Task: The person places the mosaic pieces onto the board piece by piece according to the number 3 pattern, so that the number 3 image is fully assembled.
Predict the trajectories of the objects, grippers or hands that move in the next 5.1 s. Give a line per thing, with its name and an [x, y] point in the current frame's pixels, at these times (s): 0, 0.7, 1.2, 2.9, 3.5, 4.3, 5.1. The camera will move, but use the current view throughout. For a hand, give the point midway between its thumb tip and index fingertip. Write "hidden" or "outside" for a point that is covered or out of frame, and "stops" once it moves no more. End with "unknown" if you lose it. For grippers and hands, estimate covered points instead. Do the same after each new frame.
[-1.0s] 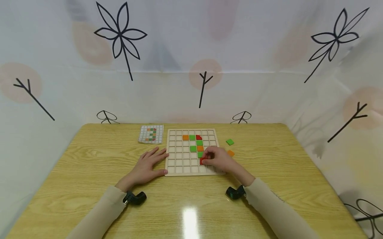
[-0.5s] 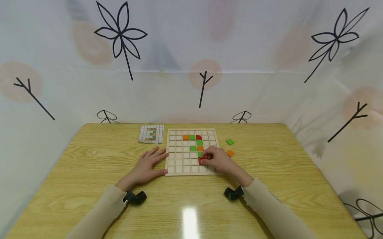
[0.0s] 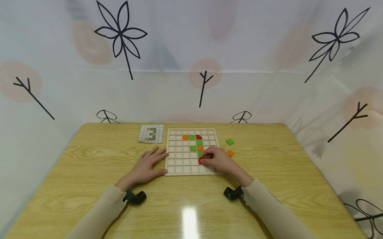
right hand: [206, 161] [211, 156] [222, 149] [236, 143] stops

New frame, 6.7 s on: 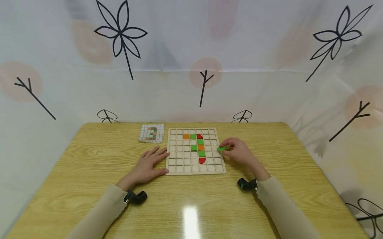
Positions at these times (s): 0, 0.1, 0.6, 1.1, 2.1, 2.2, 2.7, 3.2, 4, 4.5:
green square mosaic tile: [221, 149] [217, 152] [202, 160] [196, 161] stops
right hand: [226, 151] [222, 153] [207, 162] [201, 163] [201, 163] [201, 163] [203, 159] [217, 153] [235, 151] [235, 153]

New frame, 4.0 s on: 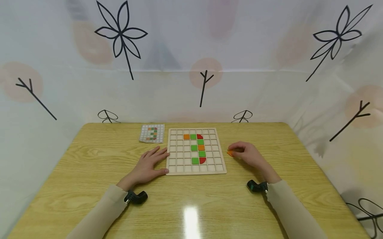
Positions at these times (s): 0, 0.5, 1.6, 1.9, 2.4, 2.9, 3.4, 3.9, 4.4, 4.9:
orange square mosaic tile: [230, 153] [231, 153] [231, 153] [231, 154] [231, 153] [230, 152] [217, 154] [201, 157] [190, 162] [190, 162]
right hand: [235, 151] [235, 153] [235, 155] [235, 155] [235, 154] [234, 153] [221, 156] [206, 160] [196, 163] [195, 163]

